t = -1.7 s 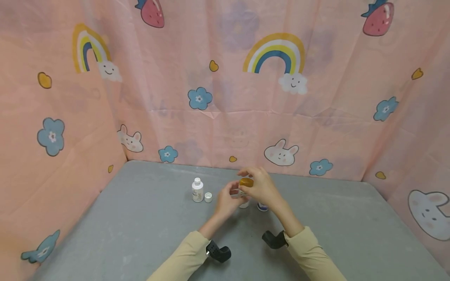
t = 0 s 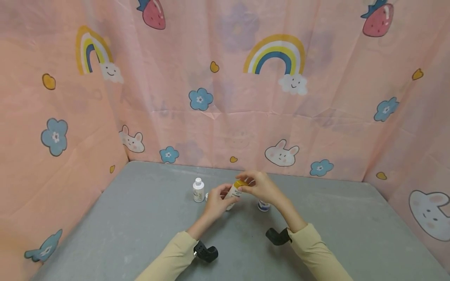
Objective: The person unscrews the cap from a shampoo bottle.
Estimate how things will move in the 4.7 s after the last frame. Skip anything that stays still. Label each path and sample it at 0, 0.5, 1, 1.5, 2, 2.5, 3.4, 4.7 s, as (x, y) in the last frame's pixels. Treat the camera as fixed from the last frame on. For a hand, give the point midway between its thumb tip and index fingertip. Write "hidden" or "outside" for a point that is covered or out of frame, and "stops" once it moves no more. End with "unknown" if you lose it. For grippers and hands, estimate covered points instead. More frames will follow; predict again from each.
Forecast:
yellow bottle cap: (240, 183) (241, 183) (242, 183) (242, 184) (243, 183) (245, 186) (246, 187) (248, 177)
right hand: (244, 183) (245, 184) (246, 184) (246, 185) (248, 186) (249, 188) (250, 188) (250, 175)

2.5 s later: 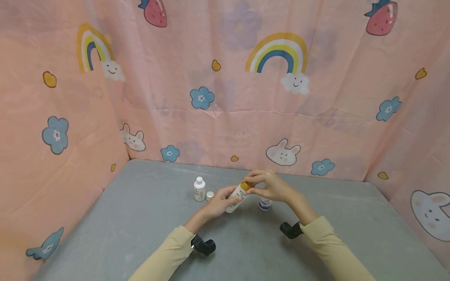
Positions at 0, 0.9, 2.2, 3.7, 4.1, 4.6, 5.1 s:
yellow bottle cap: (246, 185) (247, 186) (249, 176) (249, 181) (246, 183) stops
right hand: (250, 188) (251, 187) (251, 174) (251, 179) (251, 183) (250, 175) (248, 177)

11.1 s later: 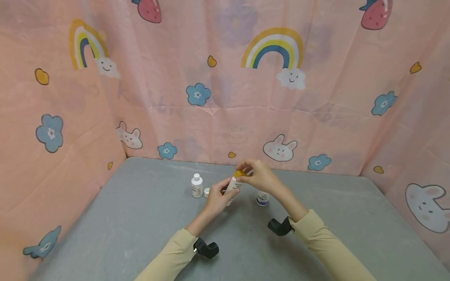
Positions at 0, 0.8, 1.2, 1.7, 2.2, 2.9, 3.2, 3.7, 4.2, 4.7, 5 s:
cream shampoo bottle: (233, 188) (231, 187) (230, 187) (227, 184) (224, 183) stops
yellow bottle cap: (240, 173) (240, 172) (242, 170) (243, 177) (243, 182) (236, 189) (236, 192) (234, 194) stops
left hand: (243, 182) (242, 182) (239, 180) (235, 179) (233, 176) (230, 176) stops
right hand: (243, 174) (243, 173) (244, 171) (246, 177) (247, 182) (242, 188) (241, 190) stops

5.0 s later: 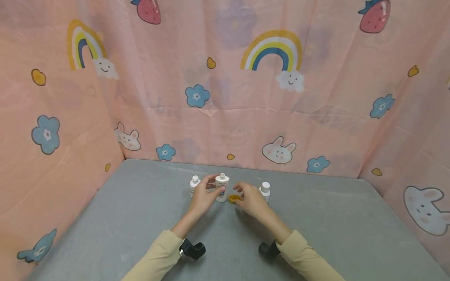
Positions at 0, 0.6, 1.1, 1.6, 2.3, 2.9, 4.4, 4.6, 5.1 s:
left hand: (228, 180) (224, 182) (238, 188) (254, 191) (263, 190) (269, 191) stops
right hand: (241, 195) (245, 191) (251, 188) (260, 185) (266, 182) stops

